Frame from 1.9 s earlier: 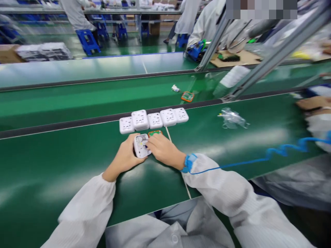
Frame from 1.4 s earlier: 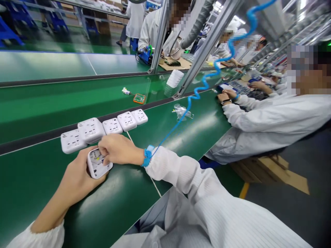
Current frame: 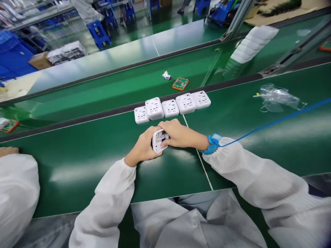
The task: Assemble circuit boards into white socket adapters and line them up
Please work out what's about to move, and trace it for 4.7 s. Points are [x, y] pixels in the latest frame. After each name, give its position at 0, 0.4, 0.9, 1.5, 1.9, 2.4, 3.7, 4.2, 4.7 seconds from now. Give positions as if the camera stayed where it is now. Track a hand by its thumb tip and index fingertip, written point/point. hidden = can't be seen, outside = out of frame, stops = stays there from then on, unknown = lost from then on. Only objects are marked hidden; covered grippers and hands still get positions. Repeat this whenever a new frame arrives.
green circuit board in orange frame: [177, 132] [175, 135] [172, 129] [172, 130] [171, 128] [169, 133] [173, 136] [172, 133] [187, 133]
left hand: [165, 147]/[164, 129] [166, 148]/[160, 125] [166, 148]/[158, 125] [164, 146]/[158, 125] [165, 144]/[161, 124] [171, 151]/[166, 127] [163, 137]/[163, 127] [163, 135]/[161, 125] [161, 134]/[160, 129]
right hand: [163, 143]/[162, 134] [170, 148]/[163, 125] [168, 138]/[164, 121] [172, 134]/[160, 123] [172, 135]/[158, 133] [170, 135]/[159, 130] [166, 137]/[161, 129] [164, 136]/[161, 129] [160, 140]/[160, 136]

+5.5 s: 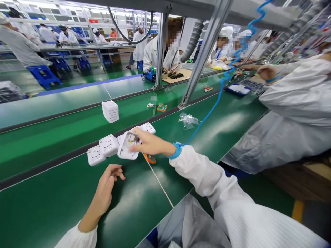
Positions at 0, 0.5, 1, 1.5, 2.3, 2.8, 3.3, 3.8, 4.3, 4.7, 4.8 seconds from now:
white socket adapter housing: [129, 145] [103, 110] [29, 159] stops
green circuit board in orange frame: [149, 158] [109, 118] [31, 169] stops
green circuit board in orange frame: [162, 108] [154, 111] [151, 112] [133, 117] [136, 200] [123, 196] [119, 198] [122, 196] [123, 195] [141, 177] [142, 176]
left hand: [113, 173]/[121, 167] [129, 182]/[129, 176] [130, 181]/[130, 177] [118, 184]/[124, 171] [126, 182]/[127, 174] [120, 178]/[109, 172] [118, 172]/[118, 172] [121, 174]/[120, 176] [121, 173]/[114, 175] [116, 160]/[111, 150] [116, 154]/[111, 142]
right hand: [127, 150]/[131, 139] [126, 110]/[130, 109] [147, 117]/[152, 109] [126, 127]/[130, 111] [127, 168]/[126, 161] [125, 163]/[131, 164] [124, 168]/[123, 166] [124, 170]/[121, 175] [123, 173]/[120, 180] [135, 164]/[134, 158] [137, 164]/[138, 154]

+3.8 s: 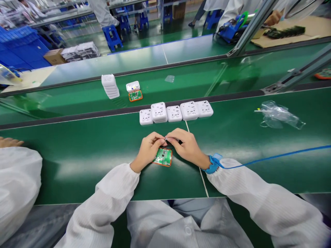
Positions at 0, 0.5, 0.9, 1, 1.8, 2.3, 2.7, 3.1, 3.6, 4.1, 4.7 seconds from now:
green circuit board in orange frame: [163, 157] [164, 157] [181, 151] [182, 150] [187, 154] [178, 152] [194, 136] stops
white socket adapter housing: [159, 111] [159, 111] [159, 111] [159, 110] [154, 137] [165, 148] [165, 145] stops
left hand: [165, 139]/[163, 141] [166, 138]/[158, 137] [164, 125]/[162, 114] [163, 120]/[162, 106] [153, 129]/[152, 125] [159, 130]/[164, 137] [166, 137]/[166, 134] [173, 149]/[169, 130] [175, 159]/[169, 131] [174, 156]/[168, 131] [173, 155]/[167, 131]
right hand: [170, 137]/[166, 141] [168, 140]/[163, 143] [177, 137]/[178, 130] [179, 137]/[183, 128] [175, 136]/[176, 135] [168, 138]/[165, 140] [169, 138]/[168, 142] [168, 142]/[168, 143] [170, 141]/[171, 146] [171, 141]/[171, 146] [167, 142]/[169, 146]

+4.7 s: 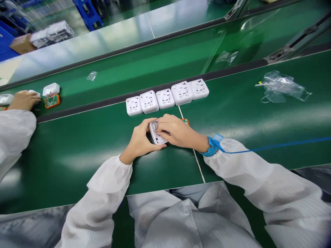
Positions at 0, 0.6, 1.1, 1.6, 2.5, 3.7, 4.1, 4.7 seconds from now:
green circuit board in orange frame: [186, 123] [186, 123] [186, 123] [176, 131] [198, 76] hidden [115, 84] [115, 84]
white socket adapter housing: [158, 133] [158, 131] [158, 132] [157, 130] [186, 72] [178, 40] [105, 77] [105, 77]
clear plastic film: [227, 57] [227, 57] [227, 57] [227, 57] [227, 57] [227, 57] [153, 61] [177, 50]
left hand: [167, 145]/[158, 120] [162, 141]/[156, 119] [160, 138]/[157, 117] [160, 138]/[154, 115] [167, 147]/[159, 115] [164, 141]/[167, 129] stops
right hand: [159, 132]/[161, 136] [163, 131]/[167, 132] [159, 132]/[159, 117] [169, 143]/[161, 114] [185, 97]/[183, 63] [176, 65]/[174, 64] [160, 69]/[164, 73] [186, 85]/[189, 89]

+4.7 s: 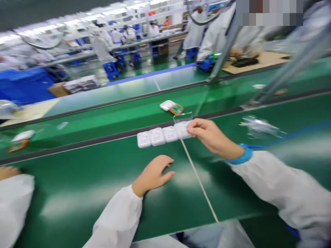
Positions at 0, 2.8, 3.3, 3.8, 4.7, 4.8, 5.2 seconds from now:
clear plastic film: [182, 120] hidden hidden outside [174, 182] [175, 183] [202, 160]
clear plastic film: [63, 125] [84, 121] [220, 212] [192, 207] [176, 179] [176, 179] [202, 159]
left hand: [173, 174]/[174, 164] [97, 126]/[95, 125] [197, 191]/[188, 188] [196, 196]/[180, 163] [174, 171]/[176, 176] [170, 169]/[171, 173] [171, 165]/[171, 166]

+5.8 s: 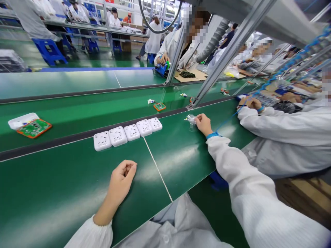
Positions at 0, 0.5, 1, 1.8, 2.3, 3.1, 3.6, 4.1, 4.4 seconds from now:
small white plastic part with yellow tip: [187, 120] [187, 120] [187, 120] [183, 113] [174, 154] [165, 122] [167, 135] stops
clear plastic film: hidden hidden [192, 120] [185, 115] [166, 158] [154, 153] [154, 155] [155, 156] [157, 149]
left hand: [137, 165]/[136, 167] [138, 166]/[138, 169] [139, 168]/[140, 172] [140, 169]/[141, 171] [165, 161]/[160, 152] [153, 152]/[148, 153] [155, 154]/[148, 150] [155, 155]/[147, 148] [153, 153]/[145, 147]
right hand: [195, 119]/[197, 118] [192, 121]/[192, 120] [188, 123]/[192, 115] [185, 108]/[186, 110] [176, 148]/[174, 151] [164, 120]/[166, 121] [157, 157]/[156, 147] [157, 154]/[158, 145] [161, 147]/[166, 139]

